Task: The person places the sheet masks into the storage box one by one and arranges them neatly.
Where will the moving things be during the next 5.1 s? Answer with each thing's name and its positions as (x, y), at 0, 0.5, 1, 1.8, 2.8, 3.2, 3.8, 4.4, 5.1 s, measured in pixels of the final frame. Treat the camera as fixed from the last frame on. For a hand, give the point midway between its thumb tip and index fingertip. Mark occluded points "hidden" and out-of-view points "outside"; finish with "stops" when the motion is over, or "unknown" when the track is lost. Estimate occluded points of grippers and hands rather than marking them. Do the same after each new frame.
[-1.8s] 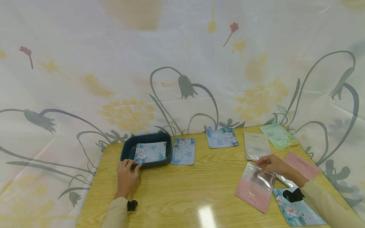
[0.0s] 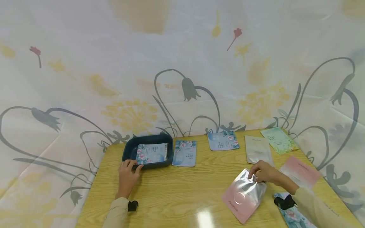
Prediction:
pink and silver sheet mask packet: (244, 196) (227, 180) (216, 171) (199, 158) (181, 151) (174, 151) (163, 149) (153, 150) (151, 152)
right hand: (255, 178) (240, 168) (231, 160) (217, 152) (198, 145) (191, 144) (180, 143) (169, 143) (166, 150)

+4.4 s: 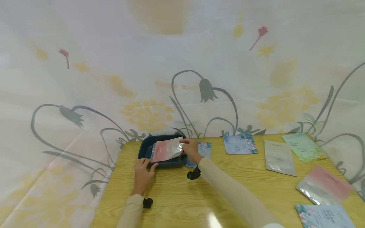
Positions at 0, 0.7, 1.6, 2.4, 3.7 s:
right hand: (183, 144) (180, 151) (187, 148) (220, 158) (281, 176)

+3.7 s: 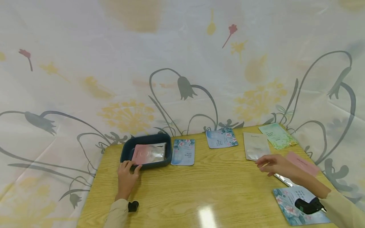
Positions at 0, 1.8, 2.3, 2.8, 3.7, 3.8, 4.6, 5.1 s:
blue floral sheet mask packet: (300, 206) hidden hidden (288, 202) (259, 185) (257, 183) (231, 172) (219, 166)

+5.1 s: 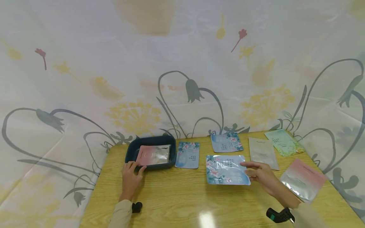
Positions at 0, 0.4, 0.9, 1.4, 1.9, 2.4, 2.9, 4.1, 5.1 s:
blue floral sheet mask packet: (227, 170) (218, 166) (208, 162) (197, 157) (187, 154) (175, 150) (157, 152) (152, 154) (153, 154)
right hand: (242, 166) (234, 162) (224, 158) (212, 153) (203, 149) (190, 146) (172, 146) (168, 151) (186, 140)

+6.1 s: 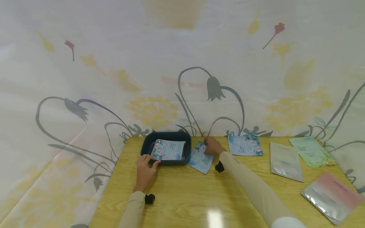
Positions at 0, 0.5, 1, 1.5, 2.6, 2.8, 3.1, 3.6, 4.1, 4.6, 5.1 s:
blue floral sheet mask packet: (201, 158) (205, 164) (213, 164) (215, 158) (198, 149) (193, 147) (185, 146) (171, 147) (165, 148) (166, 151) (166, 151)
right hand: (206, 148) (212, 152) (222, 152) (224, 149) (209, 143) (204, 142) (196, 141) (184, 142) (175, 146) (179, 150) (181, 148)

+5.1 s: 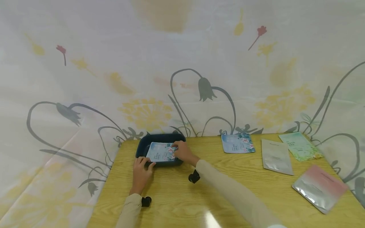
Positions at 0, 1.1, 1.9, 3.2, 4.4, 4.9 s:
right hand: (176, 148) (221, 150) (263, 154) (322, 169) (334, 186) unknown

